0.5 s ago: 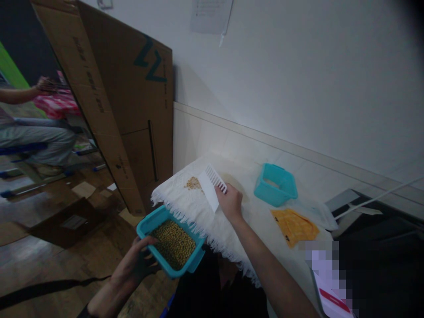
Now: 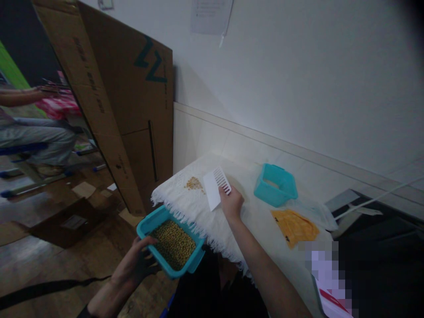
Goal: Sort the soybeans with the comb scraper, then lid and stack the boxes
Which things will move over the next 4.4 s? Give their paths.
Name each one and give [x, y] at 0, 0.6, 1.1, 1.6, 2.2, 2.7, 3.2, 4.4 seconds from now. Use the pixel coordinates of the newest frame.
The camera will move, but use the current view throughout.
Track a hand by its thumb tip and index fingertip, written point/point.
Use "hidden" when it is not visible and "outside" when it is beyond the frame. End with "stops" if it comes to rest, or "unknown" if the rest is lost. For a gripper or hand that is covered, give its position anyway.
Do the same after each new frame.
white comb scraper: [216, 186] [239, 186] [229, 181] [201, 172] [196, 170] [194, 180] [200, 191] [202, 193]
small pile of soybeans: [193, 184] [193, 184] [193, 184] [193, 184] [193, 184] [193, 185] hidden [196, 197]
right hand: [221, 188]/[221, 190] [244, 184]/[245, 188] [234, 180]/[234, 182] [210, 173]/[208, 172] [209, 172]/[200, 171] [207, 177]/[199, 178] [218, 188]/[205, 187] [212, 198]/[209, 196]

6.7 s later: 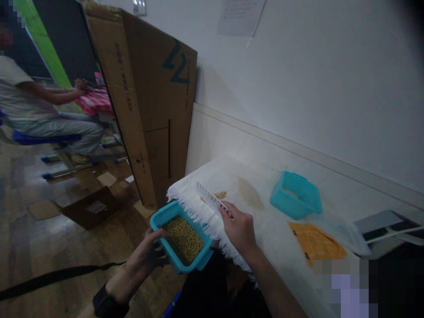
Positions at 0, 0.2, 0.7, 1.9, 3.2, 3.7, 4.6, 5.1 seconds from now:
white comb scraper: [212, 200] [211, 200] [211, 199] [205, 204] [209, 201] [218, 198] [218, 201] [225, 210]
right hand: [222, 206]/[216, 204] [222, 205]/[216, 203] [221, 206]/[215, 203] [216, 212]/[209, 209] [219, 210]/[213, 207] [228, 203]/[222, 200] [229, 207]/[223, 206] [236, 216]/[230, 215]

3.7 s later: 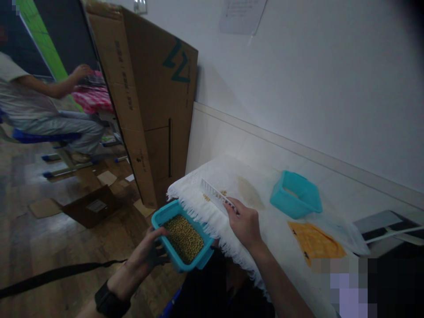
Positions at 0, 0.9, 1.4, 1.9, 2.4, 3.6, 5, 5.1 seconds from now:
white comb scraper: [217, 197] [218, 200] [225, 209] [225, 208] [224, 212] [216, 210] [206, 210] [206, 212]
right hand: [228, 202]/[222, 199] [229, 207]/[223, 205] [236, 215]/[230, 215] [236, 215]/[230, 213] [236, 217]/[229, 216] [230, 216]/[223, 216] [220, 215]/[213, 214] [222, 215]/[215, 214]

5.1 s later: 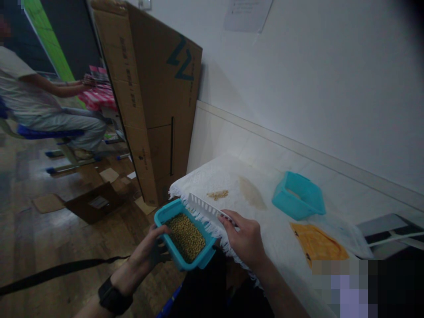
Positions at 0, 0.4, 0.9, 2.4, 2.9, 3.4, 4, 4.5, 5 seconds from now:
white comb scraper: [208, 210] [216, 201] [237, 202] [215, 185] [210, 183] [207, 191] [200, 185] [201, 186] [209, 198]
right hand: [225, 214]/[217, 213] [227, 205]/[223, 204] [245, 201]/[245, 201] [222, 188]/[219, 187] [218, 189]/[214, 188] [216, 195]/[210, 193] [211, 190]/[205, 189] [207, 192]/[204, 191] [216, 199]/[214, 203]

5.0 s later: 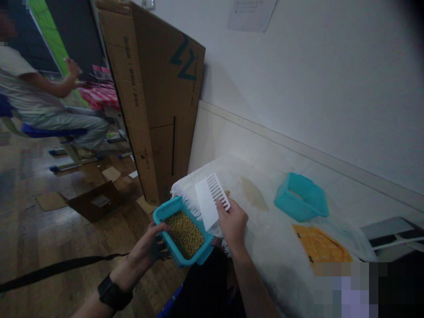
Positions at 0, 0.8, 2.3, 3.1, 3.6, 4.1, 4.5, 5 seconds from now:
white comb scraper: [211, 199] [226, 199] [220, 208] [234, 209] [228, 208] [230, 201] [224, 196] [222, 206]
right hand: [218, 200]/[216, 203] [236, 204]/[232, 202] [231, 214]/[225, 214] [247, 214]/[242, 214] [241, 215]/[235, 215] [240, 208]/[235, 206] [234, 202]/[228, 199] [233, 210]/[228, 209]

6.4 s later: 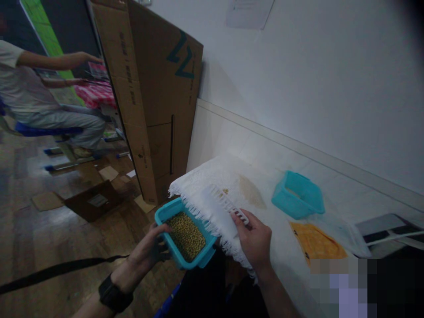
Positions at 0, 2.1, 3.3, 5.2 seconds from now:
white comb scraper: [222, 208] [234, 187] [249, 217] [232, 226]
teal box of green beans: [185, 234] [185, 234] [191, 241] [193, 241]
left hand: [173, 229]/[166, 225] [174, 229]/[165, 227] [181, 235]/[172, 230] [182, 235]/[173, 231]
right hand: [233, 211]/[231, 212] [243, 193]/[238, 190] [262, 230]/[257, 227] [251, 233]/[244, 229]

